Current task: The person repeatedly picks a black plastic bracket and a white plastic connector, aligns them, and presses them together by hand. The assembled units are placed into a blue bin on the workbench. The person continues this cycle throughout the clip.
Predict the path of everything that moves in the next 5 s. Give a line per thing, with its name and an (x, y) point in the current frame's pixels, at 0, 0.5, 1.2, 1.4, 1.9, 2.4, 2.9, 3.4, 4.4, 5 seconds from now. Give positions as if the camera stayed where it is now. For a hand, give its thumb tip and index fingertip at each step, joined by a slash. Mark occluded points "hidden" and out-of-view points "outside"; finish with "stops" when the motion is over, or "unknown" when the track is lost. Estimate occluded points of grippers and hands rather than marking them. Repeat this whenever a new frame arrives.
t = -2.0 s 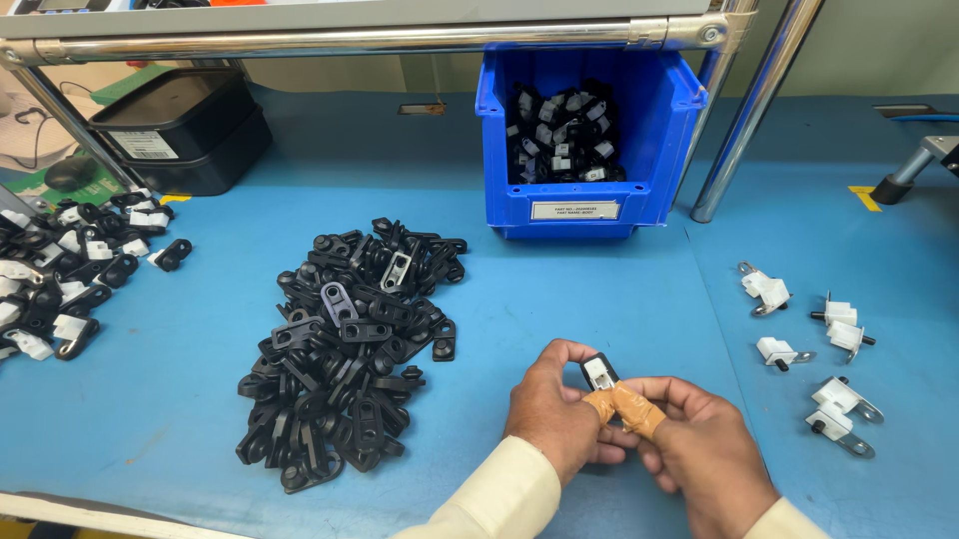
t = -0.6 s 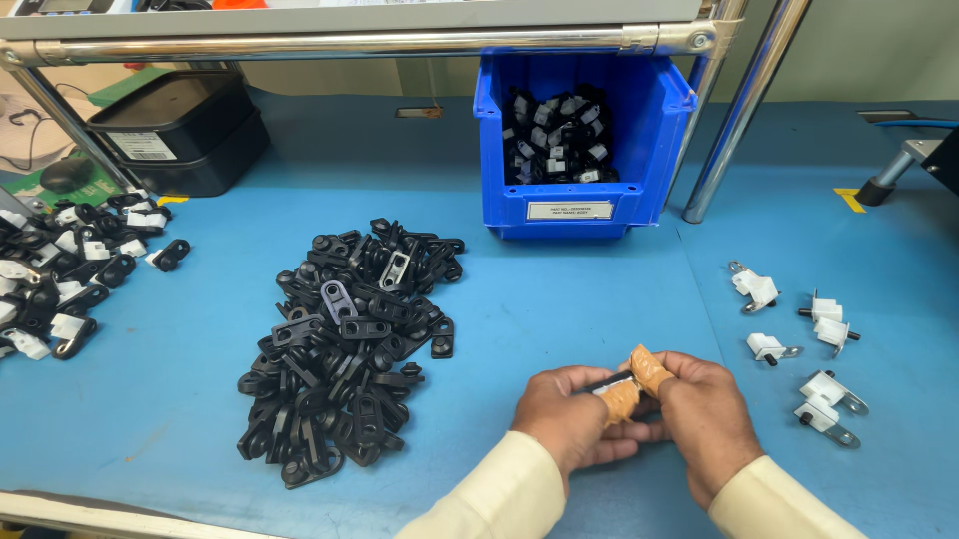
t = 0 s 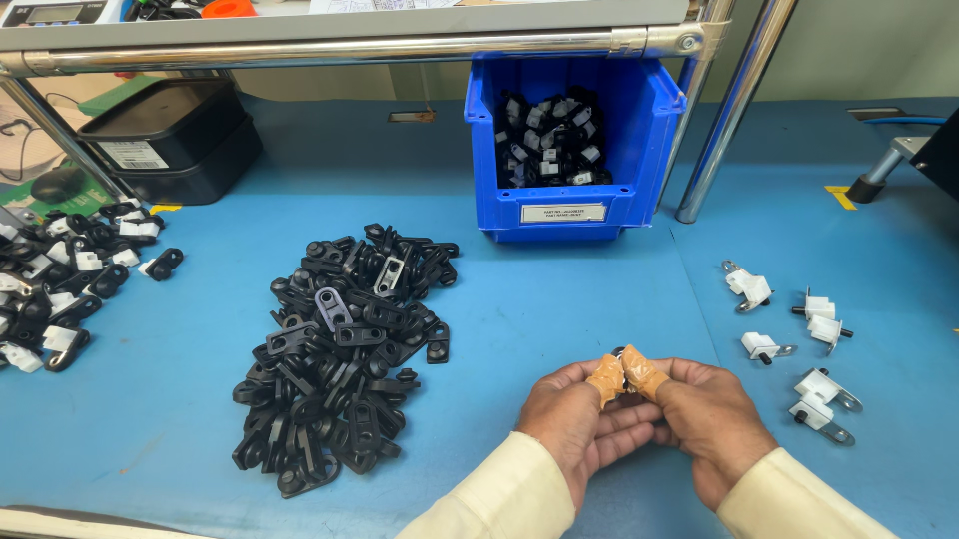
black bracket and white connector assembly: (622, 367) (618, 360) (622, 366) (624, 367) (622, 376) (628, 377) (616, 382) (602, 381) (605, 161) (605, 161)
white plastic connector with metal tab: (761, 347) (761, 347) (761, 347) (761, 347) (761, 347) (761, 347) (761, 347) (761, 347) (772, 346) (702, 377)
left hand: (605, 380)/(624, 371) (613, 377)/(630, 379) (614, 383)/(626, 380) (619, 380)/(629, 387) (620, 380)/(628, 398) (614, 396)/(627, 394) (614, 411)/(597, 368) (578, 432)/(564, 380) (362, 297)/(361, 276) (449, 347)/(454, 329)
right hand: (645, 374)/(633, 379) (643, 372)/(628, 370) (656, 367)/(634, 367) (650, 356)/(636, 375) (659, 364)/(633, 364) (641, 377)/(624, 357) (652, 378)/(630, 362) (623, 352)/(612, 346) (779, 355)/(779, 335) (696, 387)/(704, 358)

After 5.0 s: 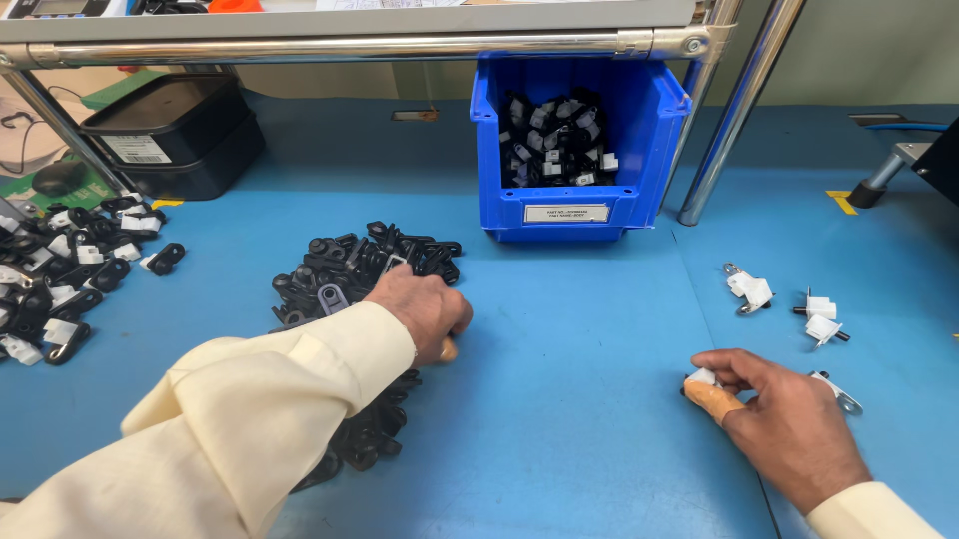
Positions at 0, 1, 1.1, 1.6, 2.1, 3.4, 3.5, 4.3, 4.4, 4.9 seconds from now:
black plastic bracket: hidden (650, 417) (648, 419) hidden hidden (634, 414) (640, 414) (628, 390) (620, 391) (620, 400)
white plastic connector with metal tab: (703, 380) (660, 384) (656, 386) (644, 389) (636, 395) (630, 374) (633, 373) (638, 388) (629, 389) (618, 383)
left hand: (449, 346)/(455, 328) (633, 397)/(615, 377) (630, 400)/(606, 381) (611, 399)/(604, 417) (612, 390)/(594, 382) (610, 395)/(612, 404) (612, 408)/(611, 404) (644, 411)/(624, 381) (647, 409)/(618, 378) (627, 415)/(616, 369)
right hand: (696, 390)/(704, 360) (663, 398)/(663, 370) (657, 402)/(659, 372) (646, 407)/(649, 366) (646, 406)/(630, 372) (640, 385)/(632, 359) (642, 380)/(633, 365) (651, 373)/(638, 364) (644, 377)/(632, 366) (651, 393)/(639, 393)

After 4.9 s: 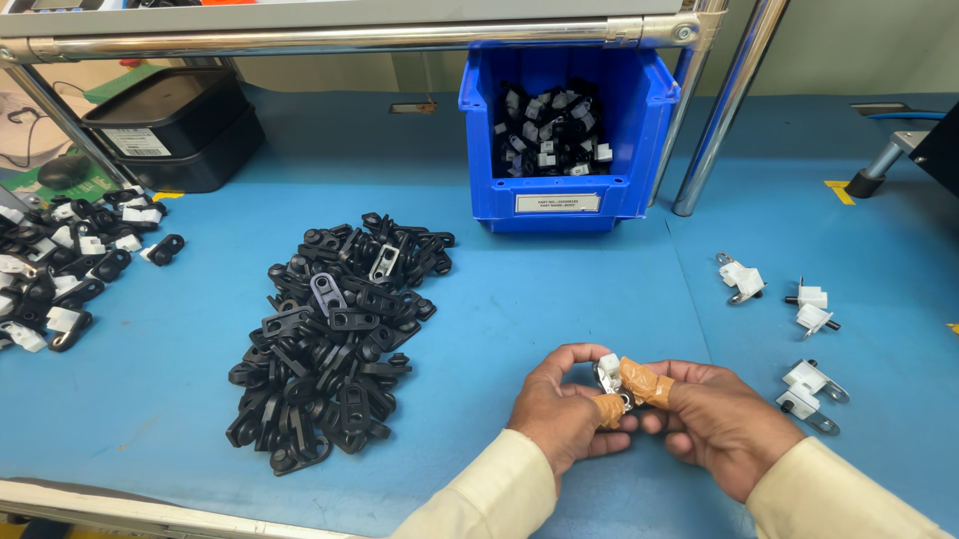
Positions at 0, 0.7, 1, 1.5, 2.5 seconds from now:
black plastic bracket: (611, 389) (613, 391) (612, 389) (625, 389) (642, 414)
white plastic connector with metal tab: (610, 373) (607, 379) (616, 378) (621, 380) (642, 406)
right hand: (644, 383)/(632, 384) (647, 404)/(633, 387) (647, 405)/(637, 400) (666, 406)/(642, 390) (661, 391)/(650, 395)

